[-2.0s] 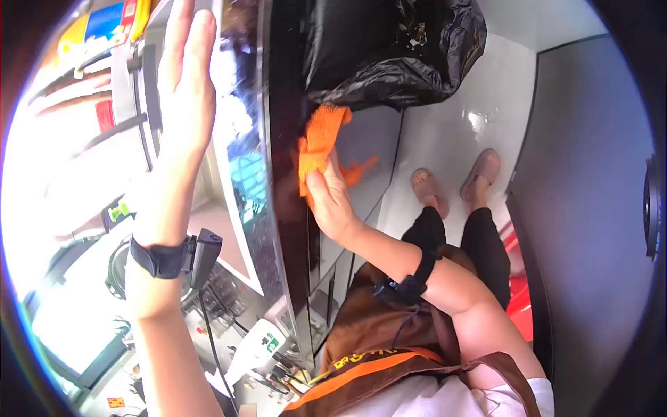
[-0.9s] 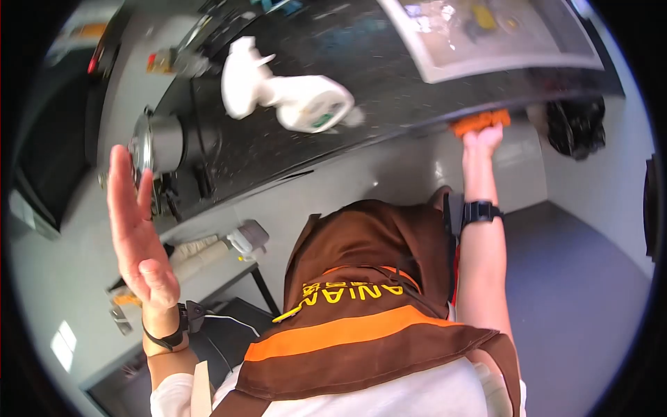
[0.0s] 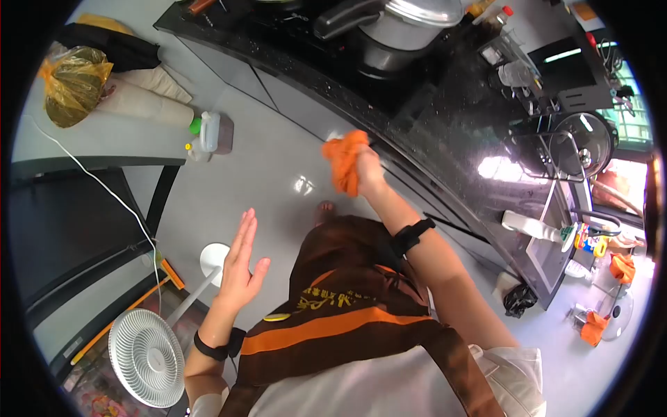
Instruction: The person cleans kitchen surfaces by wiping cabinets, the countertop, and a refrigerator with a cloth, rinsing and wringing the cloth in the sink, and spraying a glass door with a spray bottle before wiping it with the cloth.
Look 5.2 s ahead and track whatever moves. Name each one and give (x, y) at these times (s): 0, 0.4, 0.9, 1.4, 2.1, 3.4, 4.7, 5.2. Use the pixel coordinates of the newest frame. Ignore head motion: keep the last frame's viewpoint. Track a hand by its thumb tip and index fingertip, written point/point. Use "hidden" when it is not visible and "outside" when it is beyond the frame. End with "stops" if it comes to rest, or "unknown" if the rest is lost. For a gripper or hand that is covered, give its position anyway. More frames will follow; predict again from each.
orange cleaning cloth: (345, 158) (301, 95) (288, 93) (266, 89) (146, 45) (426, 212) (546, 327) (555, 252)
left hand: (267, 255)/(255, 217) (242, 271)/(225, 246) (302, 187)/(292, 168) (282, 82)/(255, 99) (150, 36)/(149, 42) (429, 200)/(420, 207) (553, 326)/(552, 321) (549, 241)/(550, 237)
right hand: (356, 137)/(342, 136) (307, 115)/(299, 103) (289, 115)/(281, 105) (351, 138)/(334, 124) (305, 124)/(313, 110) (437, 318)/(442, 319) (513, 350)/(511, 340) (560, 272)/(560, 268)

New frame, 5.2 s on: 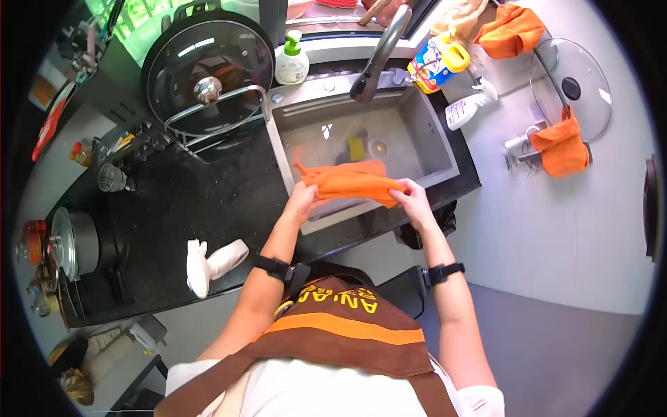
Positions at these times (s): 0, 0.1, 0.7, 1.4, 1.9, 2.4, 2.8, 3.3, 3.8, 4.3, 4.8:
orange cleaning cloth: (349, 182) (341, 172) (316, 189) (328, 197) (324, 207) (326, 178) (339, 148) (337, 169) (349, 168) (348, 172) (331, 177)
left hand: (318, 188)/(326, 176) (315, 187)/(320, 175) (331, 196)/(328, 193) (330, 210)/(328, 201) (340, 210)/(337, 210) (326, 176)/(325, 169) (347, 147)/(346, 143) (315, 179)/(313, 174) (373, 378)/(370, 365) (359, 374)/(352, 363) (330, 196)/(328, 187)
right hand: (391, 189)/(390, 182) (389, 172)/(389, 165) (443, 55)/(432, 54) (457, 33)/(446, 37) (451, 29)/(444, 28) (454, 32)/(446, 43) (347, 131)/(330, 146) (344, 154)/(350, 158) (354, 164)/(351, 157) (335, 169)/(336, 165) (344, 157)/(335, 147)

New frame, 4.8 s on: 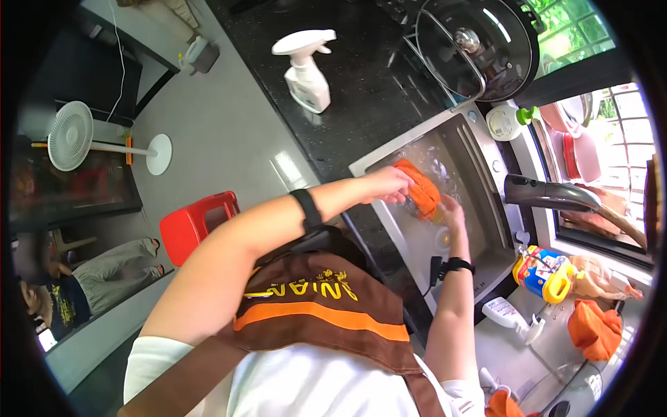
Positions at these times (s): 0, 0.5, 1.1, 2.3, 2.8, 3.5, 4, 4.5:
orange cleaning cloth: (419, 189) (409, 178) (423, 163) (439, 211) (442, 226) (440, 220) (450, 227) (434, 213)
left hand: (407, 184)/(413, 182) (423, 176)/(423, 185) (430, 162)/(434, 171) (416, 157)/(410, 160) (413, 222)/(415, 187) (470, 194)/(465, 170) (457, 204)/(451, 217) (434, 202)/(433, 203)
right hand: (437, 202)/(444, 191) (412, 199)/(412, 198) (431, 176)/(432, 179) (444, 224)/(450, 222) (445, 237)/(447, 237) (442, 227)/(444, 225) (462, 229)/(464, 230) (438, 213)/(442, 211)

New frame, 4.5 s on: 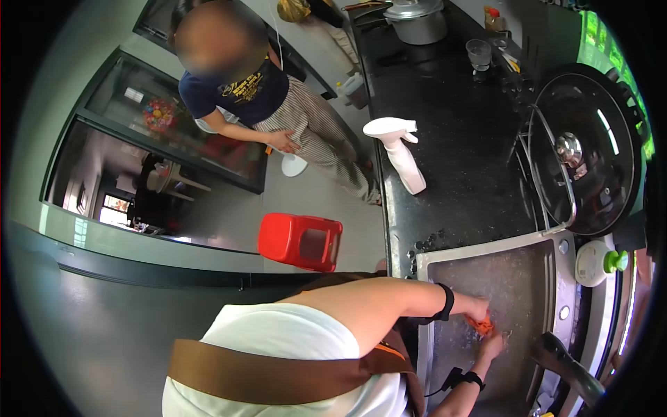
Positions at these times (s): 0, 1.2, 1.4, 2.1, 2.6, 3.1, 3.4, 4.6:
orange cleaning cloth: (483, 325) (489, 327) (490, 330) (483, 300) (476, 277) (449, 233) (441, 230) (450, 62)
white spray bottle with green label: (401, 158) (401, 158) (401, 158) (401, 158) (401, 158) (401, 158) (401, 158) (350, 60)
left hand: (485, 313)/(485, 315) (503, 309)/(500, 323) (505, 321)/(503, 335) (468, 333)/(467, 326) (484, 255)/(489, 255) (411, 217)/(424, 214) (378, 177)/(380, 145) (353, 61)/(359, 54)
right hand: (490, 328)/(495, 329) (514, 325)/(514, 314) (514, 319)/(509, 301) (486, 304)/(478, 310) (475, 326)/(481, 319) (450, 246)/(458, 238) (443, 209)/(471, 213) (442, 55)/(456, 49)

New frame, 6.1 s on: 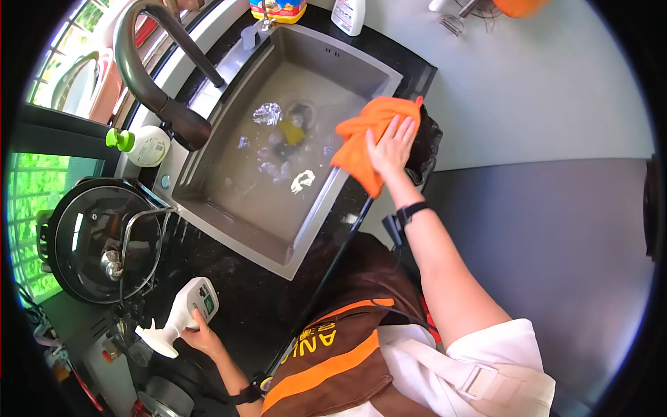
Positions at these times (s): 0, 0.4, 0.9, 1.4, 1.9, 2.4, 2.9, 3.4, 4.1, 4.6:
orange cleaning cloth: (375, 138) (399, 77) (391, 74) (333, 191) (263, 190) (246, 175) (260, 161) (257, 158) (253, 156) (264, 164)
left hand: (195, 309)/(180, 310) (236, 342)/(225, 352) (264, 302)/(251, 297) (269, 275)/(262, 270) (271, 202)/(257, 190) (242, 168)/(247, 161) (237, 152)/(250, 143) (237, 152)/(249, 140) (234, 155)/(254, 143) (292, 150)/(295, 151)
right hand: (370, 129)/(401, 113) (390, 62)/(408, 49) (380, 81)/(377, 60) (314, 211)/(310, 183) (285, 193)/(270, 184) (251, 180)/(244, 177) (260, 149)/(247, 152) (255, 42)/(246, 26) (238, 130)/(230, 149) (261, 172)/(272, 171)

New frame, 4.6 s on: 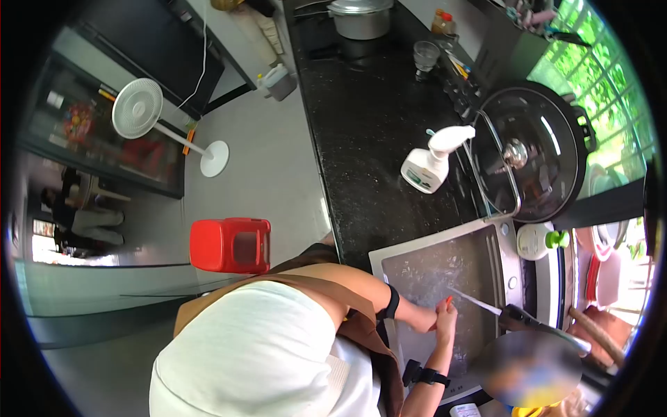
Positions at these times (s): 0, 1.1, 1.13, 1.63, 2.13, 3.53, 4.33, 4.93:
orange cleaning cloth: (445, 303) (282, 125) (273, 119) (241, 119) hidden (286, 39) (286, 20) (292, 13)
left hand: (435, 328)/(432, 327) (280, 137)/(282, 115) (271, 134)/(275, 113) (240, 109)/(246, 112) unknown
right hand: (442, 298)/(436, 304) (280, 96)/(287, 101) (269, 93)/(276, 99) (151, 142)/(160, 133) unknown

